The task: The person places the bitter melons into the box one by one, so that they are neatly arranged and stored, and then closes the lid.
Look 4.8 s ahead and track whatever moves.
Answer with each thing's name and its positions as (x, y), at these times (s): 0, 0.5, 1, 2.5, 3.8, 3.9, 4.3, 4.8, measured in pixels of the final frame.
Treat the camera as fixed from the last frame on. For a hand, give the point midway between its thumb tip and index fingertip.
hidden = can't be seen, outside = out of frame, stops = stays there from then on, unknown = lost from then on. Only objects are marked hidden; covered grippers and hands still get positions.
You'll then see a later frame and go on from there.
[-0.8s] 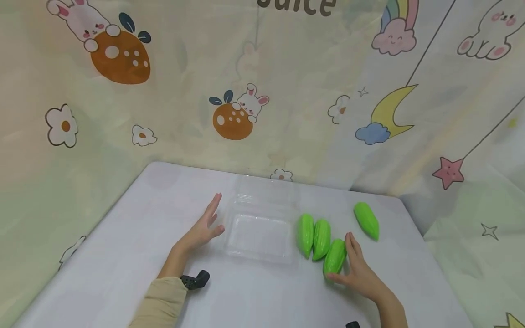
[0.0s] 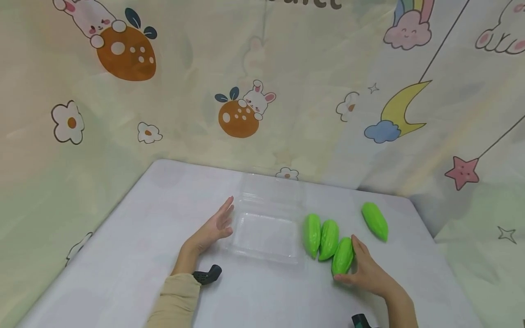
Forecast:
green bitter melon: (343, 259) (347, 253) (347, 250) (347, 249) (348, 248) (348, 248) (347, 247) hidden
right hand: (347, 257) (352, 253) (354, 250) (355, 249) stops

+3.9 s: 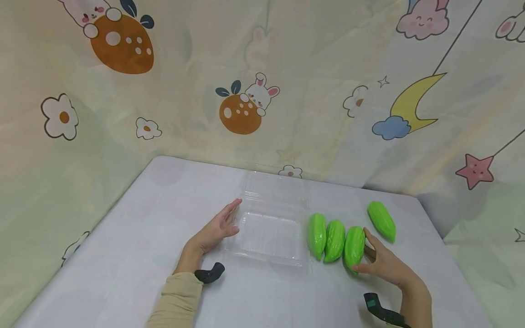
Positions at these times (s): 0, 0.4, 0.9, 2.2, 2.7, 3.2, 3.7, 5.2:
green bitter melon: (354, 250) (354, 249) hidden (352, 245) (351, 243) (349, 240) (347, 236) (349, 233)

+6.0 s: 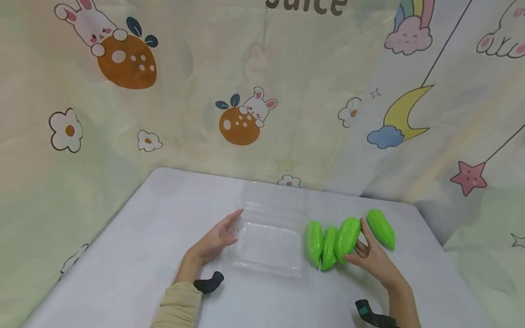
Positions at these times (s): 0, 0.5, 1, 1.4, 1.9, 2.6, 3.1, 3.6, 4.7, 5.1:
green bitter melon: (347, 240) (346, 239) (346, 237) (346, 236) (344, 233) (343, 229) (330, 224) (313, 224) (282, 220) (273, 219)
right hand: (357, 238) (354, 238) (356, 236) (356, 235) (355, 232) (354, 229) (341, 223) (322, 222) (290, 216) (280, 215)

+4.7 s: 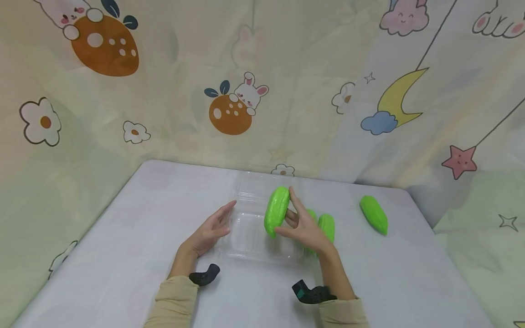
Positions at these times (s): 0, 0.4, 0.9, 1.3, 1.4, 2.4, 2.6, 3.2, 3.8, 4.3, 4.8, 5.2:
green bitter melon: (276, 211) (267, 211) (256, 212) (250, 213) (250, 213) (247, 219) (247, 219) (245, 224) (242, 228) stops
right hand: (284, 207) (274, 207) (264, 207) (256, 209) (255, 209) (252, 215) (251, 215) (248, 220) (245, 224) stops

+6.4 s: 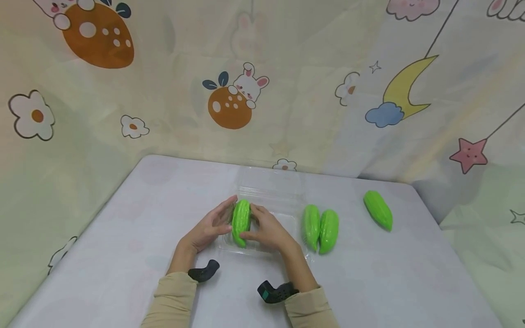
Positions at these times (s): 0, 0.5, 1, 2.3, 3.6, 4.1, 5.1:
right hand: (244, 220) (245, 220) (245, 220) (261, 211) (384, 197) (391, 211) (390, 217)

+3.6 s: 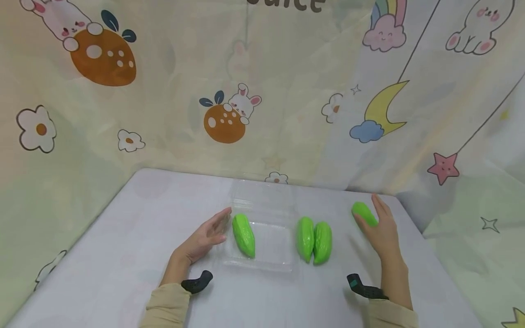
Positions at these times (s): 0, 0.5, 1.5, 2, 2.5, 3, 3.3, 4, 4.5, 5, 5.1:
green bitter melon: (366, 218) (366, 218) (365, 220) (364, 220) (364, 220) (363, 223) (363, 228) (358, 232) stops
right hand: (368, 205) (376, 219) (375, 224) (375, 224) (374, 224) (373, 224) (371, 225) (365, 230) stops

